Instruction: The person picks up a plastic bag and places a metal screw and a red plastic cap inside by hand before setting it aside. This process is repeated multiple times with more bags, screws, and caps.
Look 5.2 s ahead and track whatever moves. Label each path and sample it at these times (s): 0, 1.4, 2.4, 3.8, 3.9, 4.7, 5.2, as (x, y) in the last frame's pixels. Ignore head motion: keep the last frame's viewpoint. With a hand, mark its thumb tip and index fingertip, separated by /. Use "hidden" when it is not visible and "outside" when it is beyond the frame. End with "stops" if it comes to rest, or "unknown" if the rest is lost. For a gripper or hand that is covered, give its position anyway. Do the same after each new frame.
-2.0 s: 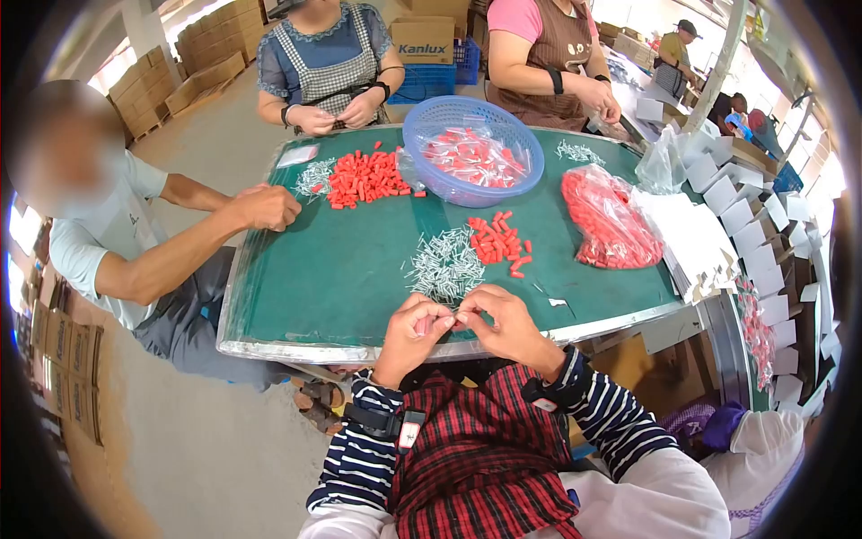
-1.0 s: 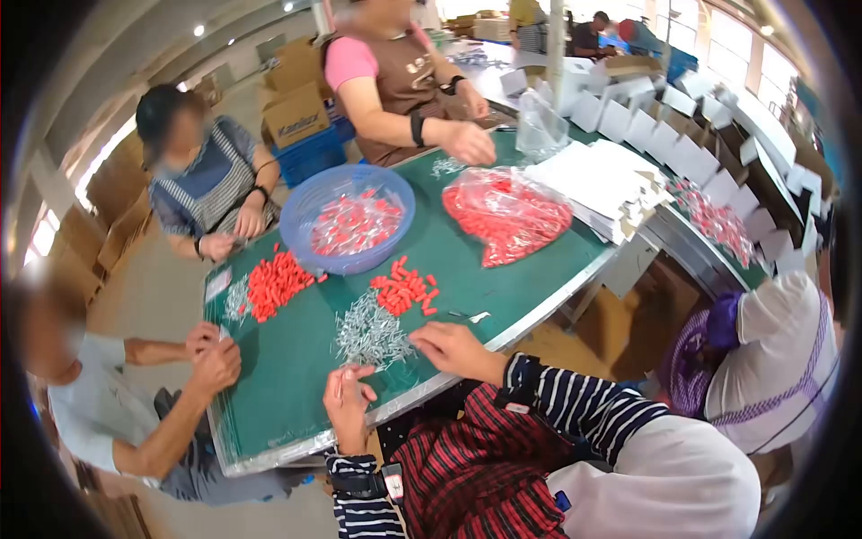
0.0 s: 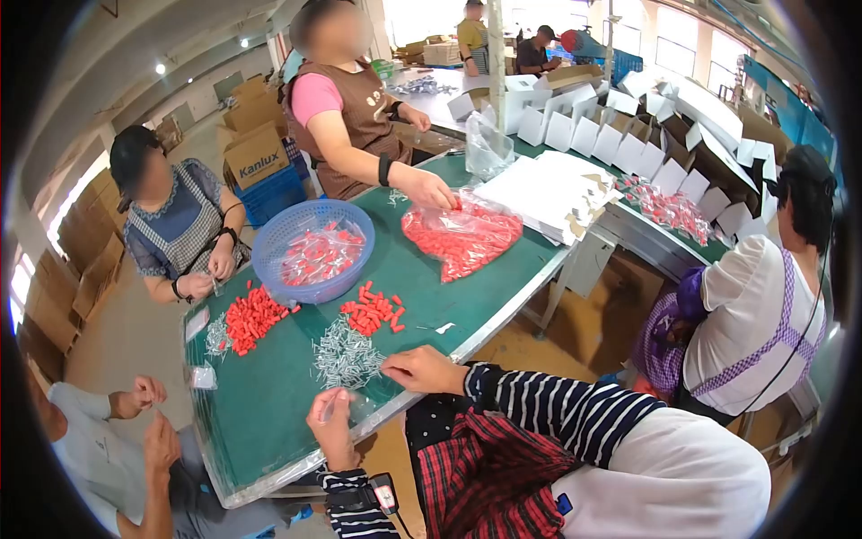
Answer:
small clear plastic bag: (361, 403) (371, 372) (369, 382) (374, 381) (371, 383) (367, 370) (372, 379)
bunch of empty clear bags: (327, 410) (347, 395) (353, 396) (356, 398) stops
left hand: (342, 393)/(343, 394) (366, 379)/(367, 373) (376, 381)/(363, 387) (367, 382)/(364, 383) (368, 383)/(364, 383) (369, 380)/(362, 372) (383, 385)/(362, 364)

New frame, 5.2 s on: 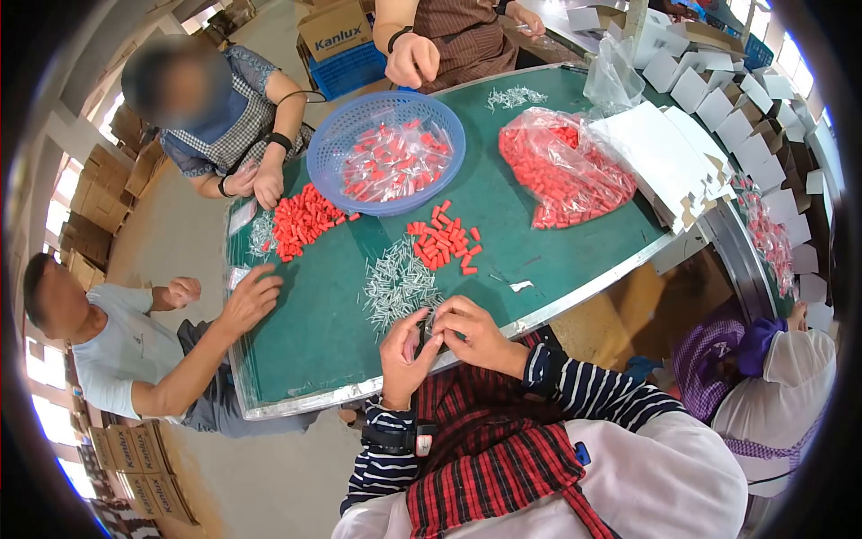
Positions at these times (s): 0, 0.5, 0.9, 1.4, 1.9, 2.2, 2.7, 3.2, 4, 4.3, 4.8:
small clear plastic bag: (426, 330) (431, 332) (424, 329) (416, 330) (416, 326) (418, 326) (421, 327) (417, 331) (377, 337) (380, 341) (367, 354)
metal screws: hidden hidden hidden hidden hidden (445, 310) (436, 316) (423, 326) hidden hidden hidden
left hand: (436, 338)/(419, 309) (449, 350)/(432, 314) (441, 341)/(427, 321) (431, 333)/(414, 317) (432, 335)/(415, 318) (433, 336)/(415, 318) (436, 338)/(420, 316) (439, 339)/(422, 317) (397, 329)/(385, 311) (373, 332)/(375, 312) (336, 353)/(352, 325)
right hand: (446, 330)/(438, 330) (443, 327)/(443, 336) (445, 320)/(437, 318) (440, 310)/(443, 297) (446, 316)/(447, 302) (452, 315)/(452, 306) (440, 316)/(439, 310) (426, 328)/(421, 323) (445, 309)/(439, 299) (473, 284)/(467, 271) (471, 293)/(461, 273)

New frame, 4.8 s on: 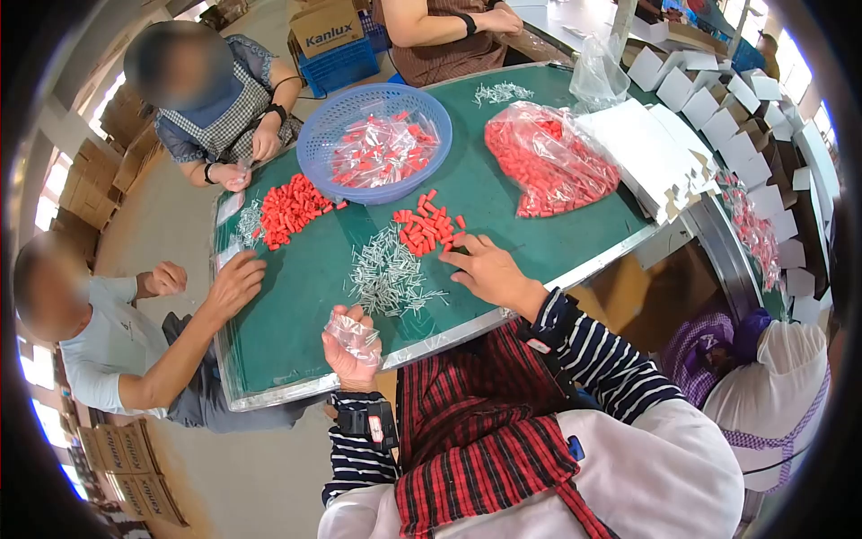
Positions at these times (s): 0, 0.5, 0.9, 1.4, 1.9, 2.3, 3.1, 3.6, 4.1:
small clear plastic bag: (353, 337) (376, 321) (386, 330) (395, 329) (404, 319) (410, 315) (422, 316) (510, 297) (614, 270)
red plastic caps: hidden hidden hidden hidden (416, 306) (404, 323) (420, 323) (507, 305) (610, 276)
left hand: (322, 335)/(338, 308) (386, 320)/(378, 298) (411, 334)/(394, 311) (420, 336)/(403, 310) (430, 326)/(412, 299) (430, 327)/(412, 299) (405, 313)/(400, 306) unknown
right hand: (457, 278)/(447, 259) (465, 264)/(455, 234) (447, 282)/(434, 267) (456, 290)/(437, 276) (423, 320)/(410, 304) (428, 305)/(417, 294) (430, 322)/(430, 321) unknown

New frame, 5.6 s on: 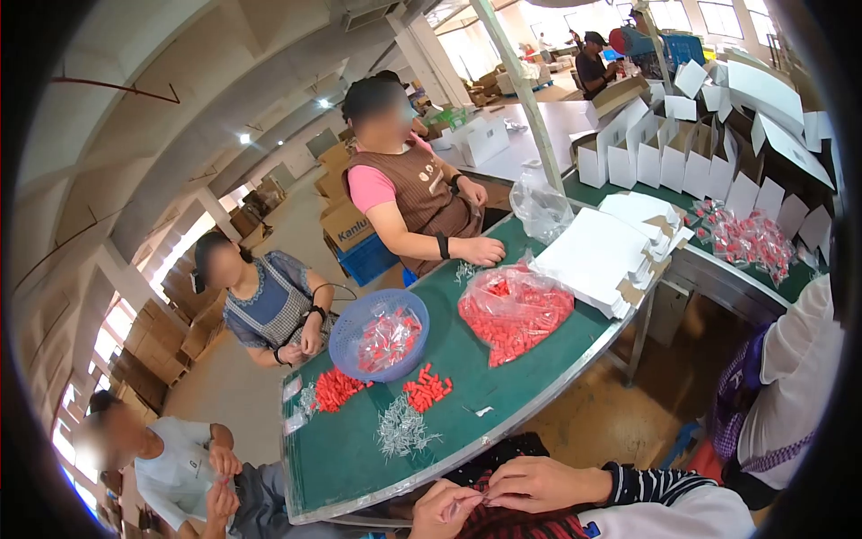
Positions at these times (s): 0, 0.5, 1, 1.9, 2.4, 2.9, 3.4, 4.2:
small clear plastic bag: (485, 499) (473, 486) (422, 504) (391, 493) (404, 376) hidden hidden hidden
small clear plastic bag: hidden hidden hidden hidden hidden (414, 458) (429, 444) (443, 458)
bunch of empty clear bags: (450, 511) (436, 505) (400, 518) (371, 507) (373, 483) (402, 464) (408, 462) (413, 466)
red plastic caps: hidden (477, 488) (452, 490) (387, 490) hidden hidden hidden hidden
left hand: (476, 498)/(475, 493) (459, 491)/(458, 488) (425, 505)/(419, 495) (384, 502)/(385, 494) (382, 474)/(387, 478) (417, 448)/(422, 459) (420, 446)/(426, 441) (435, 454)/(433, 445)
right hand: (495, 506)/(487, 497) (485, 485)/(479, 478) (426, 501)/(426, 496) (403, 500)/(403, 482) (394, 374)/(389, 359) (418, 464)/(413, 452) (431, 442)/(428, 438) (439, 445)/(437, 443)

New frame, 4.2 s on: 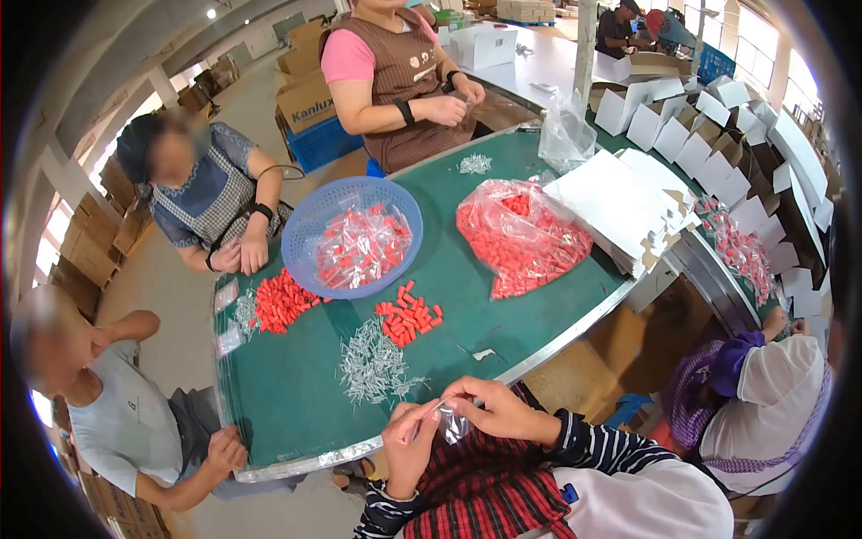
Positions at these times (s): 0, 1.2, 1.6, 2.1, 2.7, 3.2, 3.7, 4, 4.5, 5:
small clear plastic bag: (453, 422) (436, 427) (433, 422) (426, 426) (436, 428) (437, 420) (429, 435) (413, 425) (392, 406) (405, 408)
bunch of empty clear bags: (411, 431) (412, 444) (406, 445) (392, 444) (414, 453) (418, 454) (416, 450) hidden hidden hidden
left hand: (439, 414)/(437, 403) (433, 429)/(430, 426) (425, 427)/(423, 427) (413, 428)/(416, 429) (432, 434)/(429, 432) (436, 436)/(428, 433) (449, 447)/(428, 413) (428, 436)/(409, 410) (408, 415)/(386, 394) (419, 417)/(402, 396)
right hand: (450, 406)/(444, 401) (447, 428)/(442, 420) (446, 425)/(443, 418) (444, 425)/(441, 420) (452, 439)/(443, 431) (453, 431)/(442, 423) (453, 444)/(440, 438) (441, 425)/(428, 416) (427, 386)/(422, 376) (432, 382)/(428, 378)

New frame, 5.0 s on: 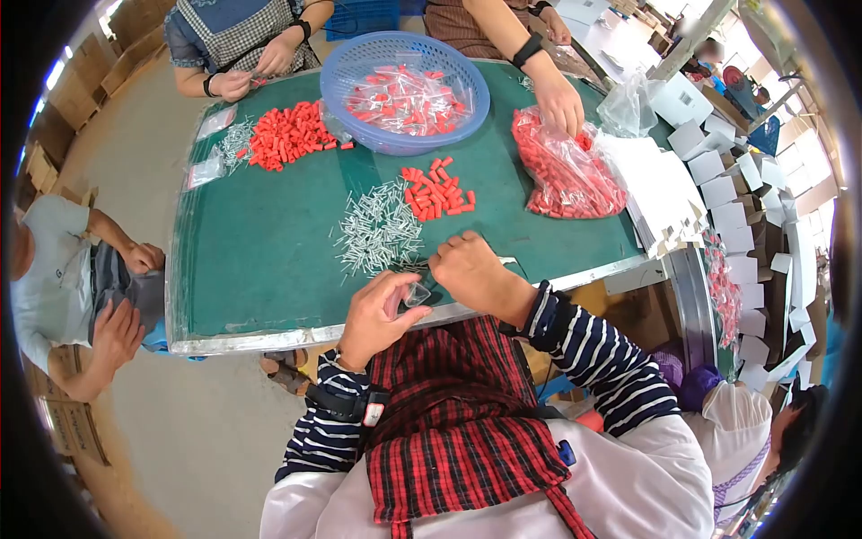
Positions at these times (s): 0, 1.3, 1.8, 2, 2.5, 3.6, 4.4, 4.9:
metal screws: (427, 264) (430, 292) hidden hidden hidden hidden hidden hidden
red plastic caps: hidden hidden hidden hidden (444, 206) (410, 288) hidden hidden
left hand: (428, 310)/(417, 278) (430, 308)/(419, 276) (424, 303)/(413, 274) (426, 304)/(412, 274) (426, 303)/(412, 273) (426, 302)/(408, 271) (404, 302)/(399, 283) (399, 294)/(398, 291)
right hand: (447, 273)/(444, 267) (441, 296)/(441, 291) (429, 301)/(424, 288) (452, 254)/(446, 236) (457, 227)/(444, 212) (436, 297)/(411, 272) (427, 305)/(425, 294) (438, 296)/(434, 288)

